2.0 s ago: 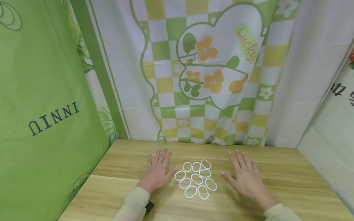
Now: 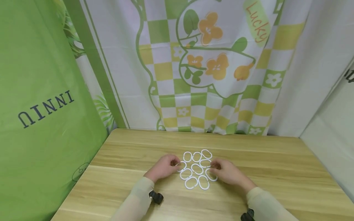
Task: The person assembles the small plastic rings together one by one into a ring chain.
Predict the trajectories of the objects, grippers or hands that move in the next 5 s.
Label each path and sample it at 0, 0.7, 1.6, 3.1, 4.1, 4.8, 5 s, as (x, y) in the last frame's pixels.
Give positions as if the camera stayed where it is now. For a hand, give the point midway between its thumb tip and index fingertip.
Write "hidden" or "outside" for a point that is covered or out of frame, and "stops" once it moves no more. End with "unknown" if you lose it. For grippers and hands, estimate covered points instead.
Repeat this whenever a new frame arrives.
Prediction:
white plastic ring: (181, 166) (181, 167) (185, 168) (197, 168) (199, 164) stops
white plastic ring: (211, 174) (212, 176) (213, 175) (204, 161) (202, 161) (205, 163) (203, 165)
left hand: (183, 165) (183, 172) (184, 169) (195, 170) (199, 166) (195, 166) (195, 166)

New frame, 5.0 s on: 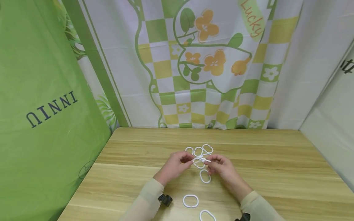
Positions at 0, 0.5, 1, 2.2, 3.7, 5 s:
white plastic ring: (198, 158) (196, 161) (200, 170) (196, 165) (196, 166) (198, 170)
white plastic ring: (204, 160) (201, 163) (198, 165) (192, 163) (193, 165) (198, 167)
white plastic ring: (205, 176) (205, 176) (205, 176) (205, 176) (206, 166) (206, 169)
left hand: (196, 160) (196, 161) (198, 166) (193, 164) (194, 165) (199, 170)
right hand: (209, 162) (207, 161) (205, 164) (204, 169) (212, 164) (208, 162)

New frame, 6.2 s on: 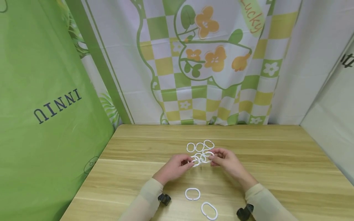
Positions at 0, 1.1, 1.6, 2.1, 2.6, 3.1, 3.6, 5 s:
white plastic ring: (196, 162) (197, 171) (193, 170) (192, 171) (191, 171) (191, 171) (192, 171) (194, 174)
white plastic ring: (196, 160) (199, 165) (192, 165) (192, 165) (191, 167) (191, 167) (193, 166) hidden
white plastic ring: (207, 157) (200, 158) (197, 158) (195, 160) (195, 161) (195, 161) (196, 162) (198, 164)
white plastic ring: (209, 144) (209, 144) (209, 144) (209, 144) (208, 144) (210, 147) (212, 148) (202, 166)
left hand: (196, 164) (198, 159) (193, 157) (193, 159) (192, 160) (193, 160) (194, 159) (197, 161)
right hand: (211, 155) (205, 159) (215, 151) (213, 150) (215, 143) (215, 145) (217, 145) (204, 160)

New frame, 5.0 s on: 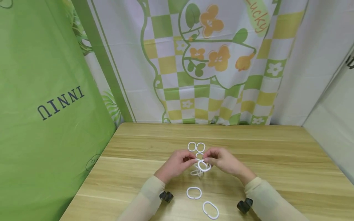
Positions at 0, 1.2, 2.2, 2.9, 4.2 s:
white plastic ring: (205, 165) (205, 164) (200, 165) (195, 163) (197, 163)
right hand: (206, 160) (207, 158) (206, 161) (213, 152) (212, 154)

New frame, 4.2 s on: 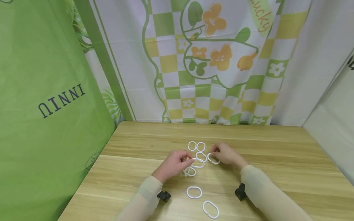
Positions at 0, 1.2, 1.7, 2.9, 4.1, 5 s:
white plastic ring: (213, 158) (209, 160) (208, 160) (203, 155) (203, 161) (203, 163)
right hand: (213, 153) (212, 154) (211, 155) (211, 156) (207, 190) (210, 204)

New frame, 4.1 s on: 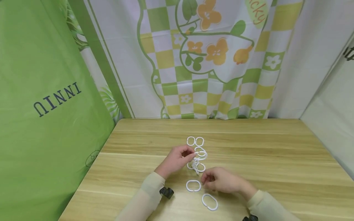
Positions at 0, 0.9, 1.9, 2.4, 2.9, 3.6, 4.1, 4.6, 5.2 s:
white plastic ring: (210, 202) (211, 205) (208, 174) (208, 160) (209, 159) (209, 160) (209, 154) (206, 156) (201, 156)
left hand: (198, 154) (199, 156) (200, 157) (202, 159) (203, 159) (203, 159) (202, 158) (204, 156) (199, 156)
right hand: (205, 184) (209, 198) (209, 166) (213, 152) (213, 152) (213, 153) (216, 149) (212, 150) (208, 158)

